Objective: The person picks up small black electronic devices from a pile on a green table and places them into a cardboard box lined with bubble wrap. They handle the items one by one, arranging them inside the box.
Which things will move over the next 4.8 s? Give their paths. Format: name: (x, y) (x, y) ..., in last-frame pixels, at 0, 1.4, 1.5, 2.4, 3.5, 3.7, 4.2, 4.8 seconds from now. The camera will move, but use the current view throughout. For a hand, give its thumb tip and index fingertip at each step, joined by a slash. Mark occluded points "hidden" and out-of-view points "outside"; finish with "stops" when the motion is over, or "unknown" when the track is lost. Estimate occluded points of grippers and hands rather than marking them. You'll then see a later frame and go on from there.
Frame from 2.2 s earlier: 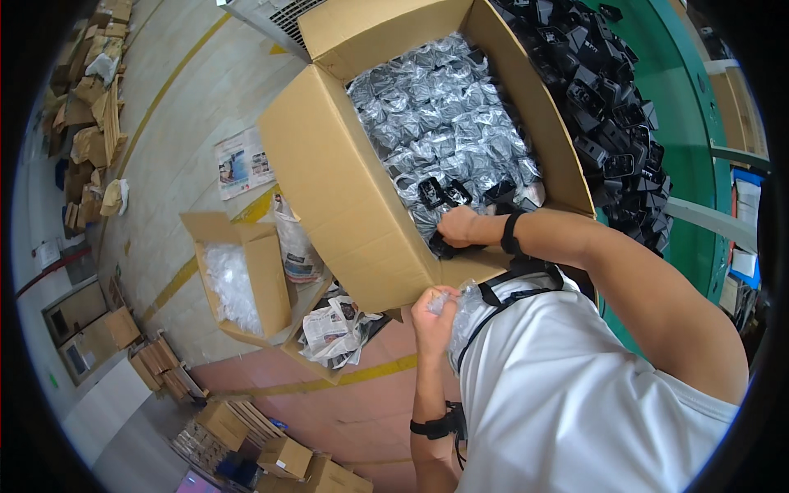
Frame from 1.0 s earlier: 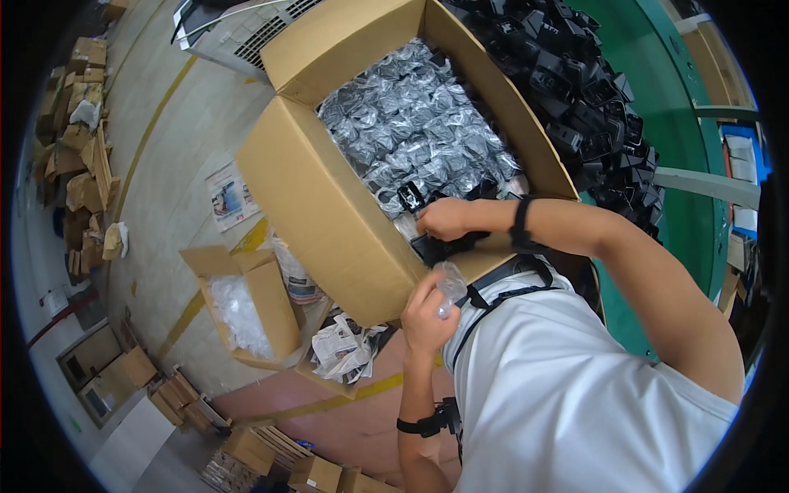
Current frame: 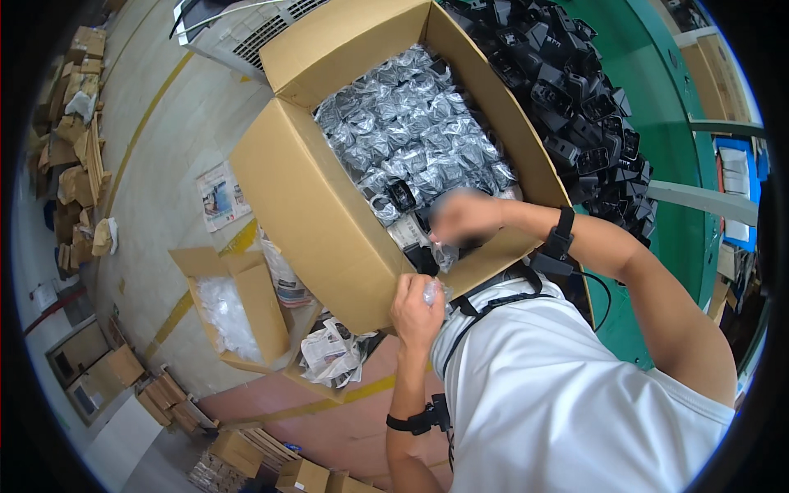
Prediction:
bunch of clear plastic bags: (433, 293) (448, 303) (444, 297) (462, 305) (448, 271) (460, 284) (463, 264) (451, 272)
small clear plastic bag: hidden (454, 208) (465, 223) hidden hidden hidden hidden hidden
left hand: (441, 283)/(429, 280) (445, 279)/(434, 285) (437, 278)/(427, 283) (473, 296)/(465, 297) (446, 262)/(441, 263) (457, 273)/(451, 270) (478, 258)/(465, 248) (454, 268)/(446, 257)
right hand: (435, 241)/(440, 243) (472, 213)/(479, 218) (474, 223)/(483, 229) (472, 212)/(470, 203) (488, 199)/(491, 198) (482, 197)/(483, 196) (481, 257)/(483, 263) (499, 195)/(499, 191)

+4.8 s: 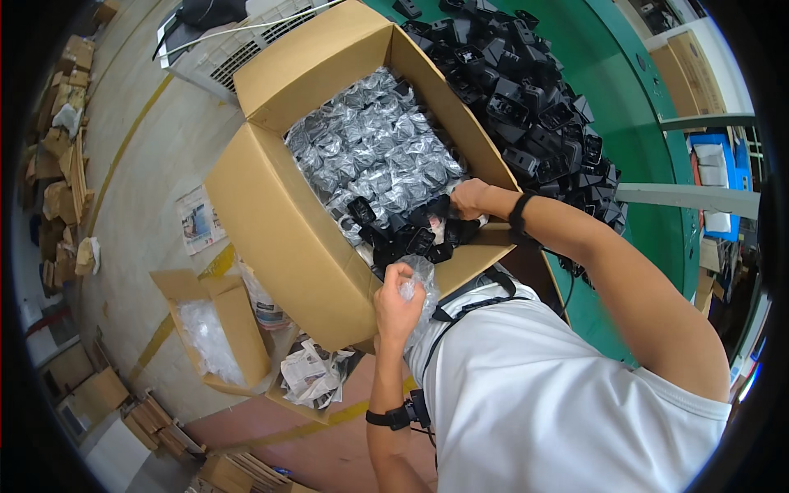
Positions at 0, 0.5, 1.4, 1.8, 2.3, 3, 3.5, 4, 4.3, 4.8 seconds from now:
bunch of clear plastic bags: (417, 286) (425, 284) (418, 305) (415, 306) (432, 316) (418, 310) (425, 288) (409, 305) (444, 283) (411, 310)
small clear plastic bag: hidden hidden (446, 175) (450, 181) (442, 180) (446, 193) hidden hidden hidden hidden
left hand: (419, 283)/(411, 272) (443, 281)/(420, 281) (416, 299)/(413, 300) (408, 308)/(412, 306) (423, 313)/(430, 300) (413, 289)/(407, 273) (423, 284)/(421, 272) (408, 295)/(401, 273) (441, 288)/(444, 265) (399, 288)/(403, 286)
right hand: (465, 210)/(466, 207) (447, 277)/(462, 271) (448, 187)/(457, 189) (449, 176)/(456, 181) (447, 173)/(446, 181) (460, 199)/(467, 197) (436, 243)/(438, 250) (449, 192)/(447, 194) (463, 276)/(461, 280) (425, 210)/(428, 195)

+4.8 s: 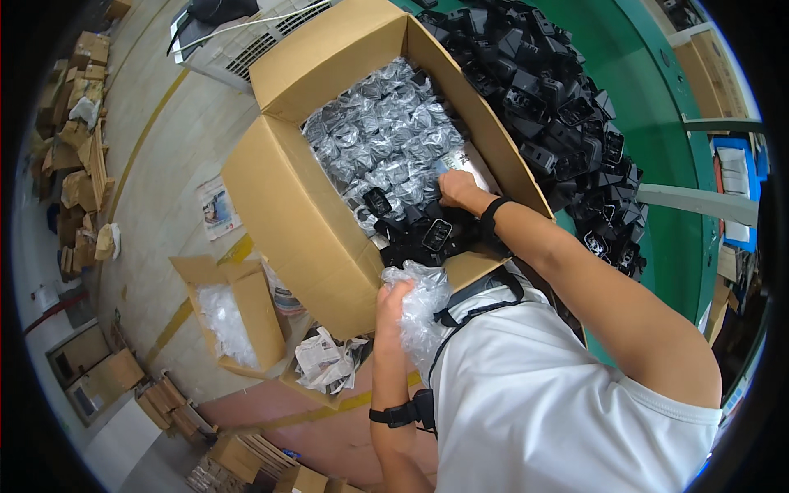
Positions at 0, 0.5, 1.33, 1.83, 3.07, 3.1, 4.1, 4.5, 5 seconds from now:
bunch of clear plastic bags: (422, 303) (426, 293) (449, 292) (426, 291) (429, 304) (429, 302) (440, 310) (419, 287) (419, 288)
small clear plastic bag: (430, 189) (435, 184) (416, 190) (414, 193) hidden hidden hidden hidden hidden
small clear plastic bag: hidden hidden hidden hidden hidden hidden (374, 219) (385, 234) (406, 264)
left hand: (411, 281)/(414, 279) (418, 272)/(425, 270) (444, 281)/(436, 277) (424, 287)/(417, 281) (425, 289)/(417, 286) (425, 290)/(414, 286) (436, 295)/(429, 299) (417, 293)/(405, 288) (417, 286)/(399, 265)
right hand: (443, 201)/(446, 186) (448, 193)/(453, 186) (426, 219)/(433, 215) (432, 210)/(435, 210) (408, 219)/(410, 216) (409, 222)/(410, 220) (391, 223)/(393, 220) (405, 238)/(409, 240) (407, 264)/(413, 267)

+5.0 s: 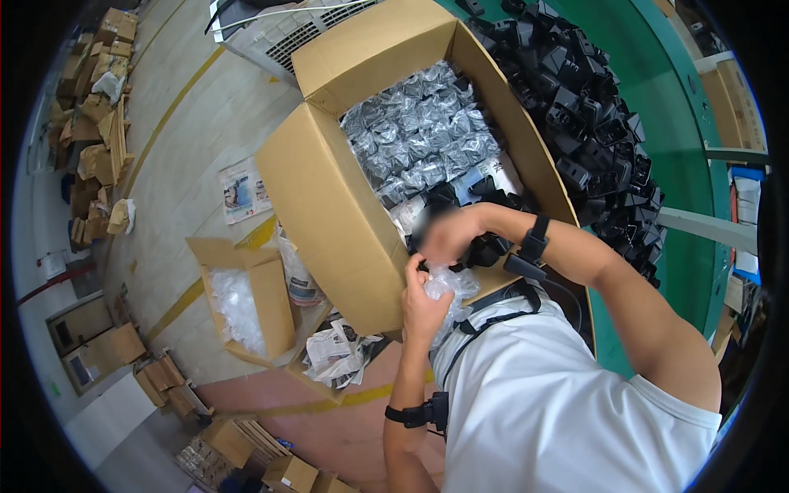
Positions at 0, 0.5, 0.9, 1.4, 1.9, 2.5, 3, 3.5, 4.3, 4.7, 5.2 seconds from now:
bunch of clear plastic bags: (449, 290) (443, 270) (458, 264) (460, 301) (464, 273) (414, 254) (413, 218) (423, 235) (463, 283) (416, 263) (399, 250)
small clear plastic bag: hidden (404, 185) (461, 190) hidden hidden hidden hidden hidden hidden hidden hidden
small clear plastic bag: hidden hidden hidden (445, 172) (452, 219) hidden hidden hidden hidden hidden hidden
left hand: (447, 287)/(431, 265) (449, 264)/(433, 253) (460, 269)/(450, 263) (445, 289)/(449, 286) (459, 255)/(441, 221) (402, 223)/(417, 209) (411, 218)/(428, 196) (405, 226)/(435, 213) (431, 252)/(459, 249) (397, 244)/(417, 223) (381, 239)/(394, 217)
right hand: (439, 265)/(444, 269) (414, 190)/(415, 187) (479, 182)/(482, 178) (462, 184)/(462, 183) (470, 223)/(469, 222) (428, 317)/(400, 256) (407, 210)/(406, 191) (434, 257)/(429, 246) (446, 281)/(439, 287) (404, 279)/(406, 254) (392, 250)/(387, 230)

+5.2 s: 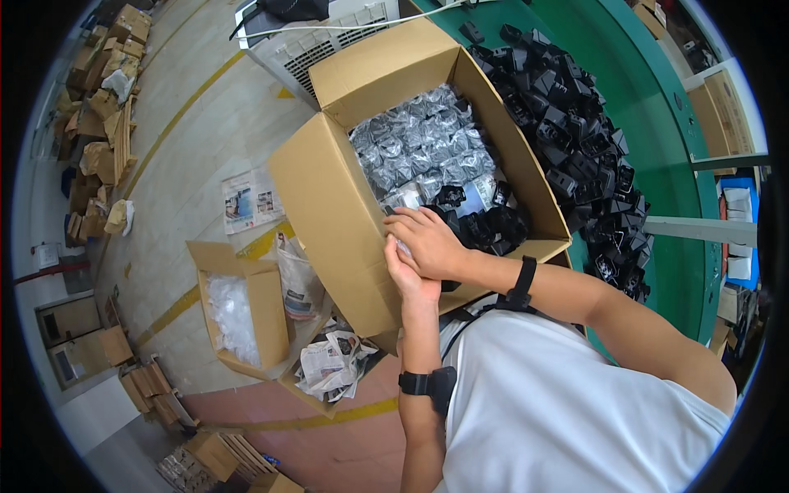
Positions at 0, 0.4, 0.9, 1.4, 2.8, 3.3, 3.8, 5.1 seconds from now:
bunch of clear plastic bags: (403, 249) (398, 269) (386, 296) (396, 285) (414, 291) (433, 288) (438, 299) (434, 273)
left hand: (387, 238)/(399, 220) (394, 251)/(408, 275) (387, 283)/(393, 280) (385, 264)/(397, 280) (426, 277)/(416, 281) (433, 290)/(427, 284) (437, 291)/(431, 290) (432, 272)/(426, 271)
right hand: (397, 249)/(392, 231) (424, 254)/(409, 245) (448, 274)/(438, 254) (472, 282)/(475, 273) (428, 259)/(432, 262) (437, 185)/(438, 181) (425, 202)/(429, 206) (450, 205)/(450, 204)

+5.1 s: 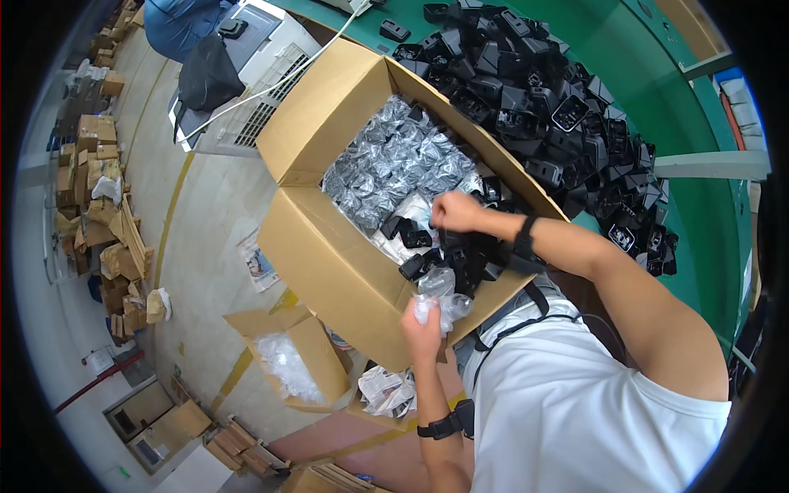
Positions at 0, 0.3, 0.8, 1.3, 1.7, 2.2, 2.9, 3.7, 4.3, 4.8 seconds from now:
bunch of clear plastic bags: (439, 302) (447, 306) (448, 296) (451, 308) (454, 304) (444, 288) (454, 307) (449, 318) (454, 312) (443, 295)
small clear plastic bag: hidden hidden hidden (451, 166) (454, 166) (447, 250) hidden hidden hidden hidden
small clear plastic bag: hidden hidden hidden hidden hidden hidden hidden (415, 175) (419, 177) (452, 246)
left hand: (436, 303)/(432, 302) (447, 306)/(443, 307) (451, 303)/(440, 293) (453, 312)/(444, 295) (456, 303)/(448, 296) (458, 290)/(440, 289) (460, 302)/(444, 297) (448, 318)/(441, 307) (454, 315)/(448, 303) (443, 297)/(433, 290)
right hand: (440, 223)/(440, 221) (439, 203)/(440, 200) (447, 273)/(448, 275) (454, 183)/(454, 180) (464, 178)/(466, 174) (465, 276)/(470, 280) (465, 170)/(471, 169) (418, 172)/(433, 179) (424, 172)/(428, 183) (457, 244)/(469, 254)

